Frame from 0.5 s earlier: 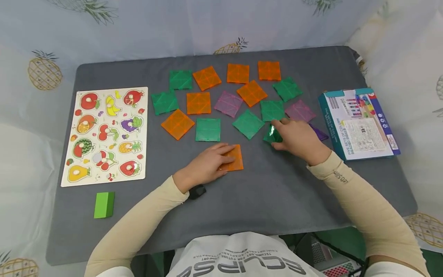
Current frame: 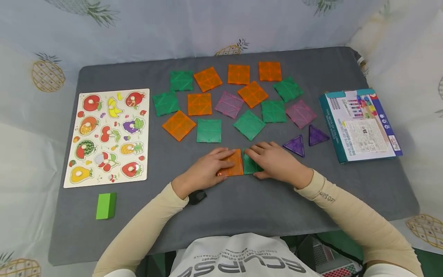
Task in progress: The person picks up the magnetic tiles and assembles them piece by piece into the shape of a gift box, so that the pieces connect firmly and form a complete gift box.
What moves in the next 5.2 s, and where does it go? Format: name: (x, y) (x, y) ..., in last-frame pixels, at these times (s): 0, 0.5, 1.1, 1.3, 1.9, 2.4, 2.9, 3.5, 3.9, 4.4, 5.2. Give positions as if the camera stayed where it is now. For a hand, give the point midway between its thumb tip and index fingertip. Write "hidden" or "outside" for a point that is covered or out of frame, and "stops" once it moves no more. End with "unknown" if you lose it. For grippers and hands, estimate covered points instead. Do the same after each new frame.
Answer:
green square magnetic tile: (249, 125) (249, 125) (247, 125) (247, 125) (248, 137) stops
green square magnetic tile: (209, 131) (209, 131) (209, 131) (209, 131) (209, 131) (222, 136) stops
orange square magnetic tile: (179, 125) (179, 125) (179, 125) (179, 125) (179, 125) (179, 125) (179, 125) (192, 136) (199, 139) stops
left hand: (231, 171) (230, 174) (225, 172) (226, 171) (225, 157) (226, 151) (220, 147) (192, 142) (203, 145) (207, 139) (201, 108)
right hand: (250, 166) (246, 149) (245, 129) (245, 131) (243, 151) stops

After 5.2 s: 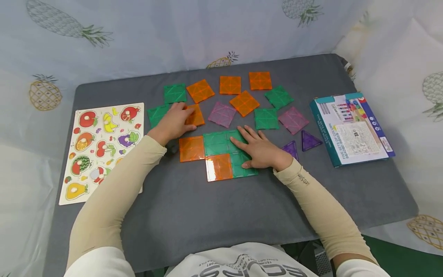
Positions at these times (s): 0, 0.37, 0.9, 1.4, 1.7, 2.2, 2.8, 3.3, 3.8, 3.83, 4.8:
green square magnetic tile: (244, 165) (244, 165) (244, 165) (244, 165) (244, 165) (243, 161) (235, 162) stops
orange square magnetic tile: (192, 148) (192, 148) (192, 148) (192, 148) (192, 145) (191, 143) (184, 144) stops
orange square magnetic tile: (193, 115) (189, 161) (194, 170) (194, 174) (193, 169) (192, 167) (186, 169) stops
green square magnetic tile: (267, 119) (267, 119) (267, 119) (267, 119) (267, 119) (267, 119) (265, 119) (256, 138) stops
light purple square magnetic tile: (221, 115) (221, 115) (221, 115) (221, 115) (221, 115) (221, 115) (221, 115) (221, 115) (219, 115) (219, 115) (264, 163)
left hand: (194, 118) (191, 164) (198, 176) (200, 177) (199, 173) (199, 170) (195, 172) (190, 172) stops

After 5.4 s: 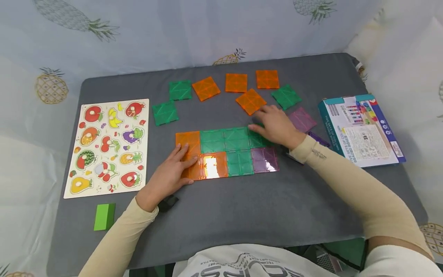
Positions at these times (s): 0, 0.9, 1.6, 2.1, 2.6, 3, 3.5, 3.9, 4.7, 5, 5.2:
orange square magnetic tile: (251, 102) (234, 114) stops
orange square magnetic tile: (206, 88) (206, 88) (209, 88) (211, 119) stops
green square magnetic tile: (165, 113) (165, 113) (165, 113) (165, 113) (168, 113) (167, 111) (210, 184) stops
green square magnetic tile: (286, 97) (286, 97) (286, 97) (286, 97) (286, 97) (285, 95) (245, 155) (236, 187) (238, 181) stops
left hand: (195, 171) (194, 170) (214, 91) (218, 127) (176, 110) (167, 113) (210, 189) (215, 199) (212, 187) (186, 159) (175, 150)
right hand: (251, 125) (231, 121) (231, 129) (230, 128) (258, 96) (285, 94) (249, 165) (239, 200) (241, 192) (232, 176) (222, 131)

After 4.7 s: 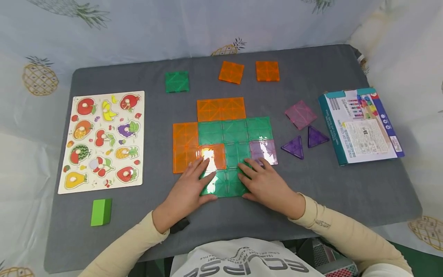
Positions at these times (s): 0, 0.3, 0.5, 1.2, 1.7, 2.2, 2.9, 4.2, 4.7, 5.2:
orange square magnetic tile: (186, 134) (186, 134) (185, 135) (190, 132) (195, 129) (192, 120) (190, 114) stops
orange square magnetic tile: (186, 159) (186, 159) (186, 160) (191, 160) (196, 156) (194, 147) (193, 138) stops
green square magnetic tile: (260, 129) (260, 129) (260, 129) (260, 129) (260, 129) (260, 129) (260, 129) (254, 114) (250, 110) (249, 111)
light purple square magnetic tile: (263, 152) (263, 152) (263, 152) (263, 152) (263, 152) (263, 152) (263, 152) (258, 138) (254, 135) (252, 135)
green square magnetic tile: (214, 184) (214, 188) (214, 188) (214, 188) (214, 188) (214, 188) (212, 172) (211, 155) stops
green square magnetic tile: (240, 182) (242, 185) (242, 185) (242, 185) (242, 185) (242, 185) (238, 170) (239, 153) stops
left hand: (212, 183) (185, 155) (173, 147) (186, 143) (197, 144) (194, 131) (190, 126) stops
right hand: (241, 188) (232, 172) (222, 127) (210, 115) (224, 145) (231, 164) (217, 169) (251, 116) (247, 104) (293, 112)

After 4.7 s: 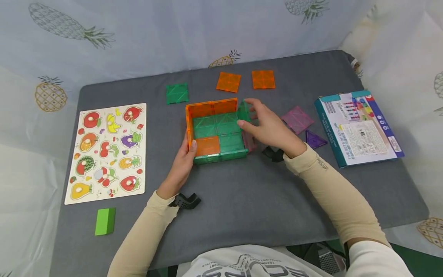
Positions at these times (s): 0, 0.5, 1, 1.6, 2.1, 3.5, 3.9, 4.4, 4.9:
light purple square magnetic tile: (298, 120) (295, 119) (268, 98) (208, 118) stops
orange square magnetic tile: (263, 79) (263, 79) (263, 79) (263, 79) (261, 80) (236, 114) stops
orange square magnetic tile: (228, 82) (228, 82) (228, 82) (228, 82) (228, 82) (226, 82) (230, 86) (263, 109) (262, 110)
green square magnetic tile: (177, 93) (177, 93) (177, 93) (177, 93) (177, 93) (177, 93) (177, 93) (178, 93) (179, 104)
right hand: (242, 110) (289, 116) (263, 100) (202, 120) (256, 83) (231, 85) (236, 93) (265, 121) (261, 116)

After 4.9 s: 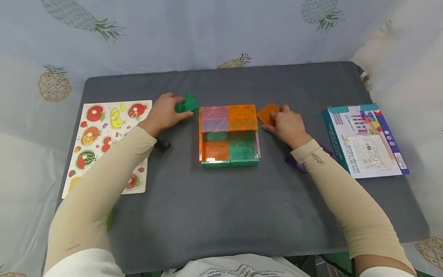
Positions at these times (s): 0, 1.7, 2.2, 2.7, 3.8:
orange square magnetic tile: (270, 115) (247, 145) stops
green square magnetic tile: (186, 104) (219, 147) stops
dark purple triangular magnetic tile: (296, 162) (296, 162) hidden hidden (217, 129)
dark purple triangular magnetic tile: hidden (318, 148) (313, 156) (306, 155) (248, 128)
left hand: (185, 106) (265, 187) (308, 169) (271, 192) (214, 131)
right hand: (269, 122) (311, 142) (314, 159) (305, 153) (254, 126)

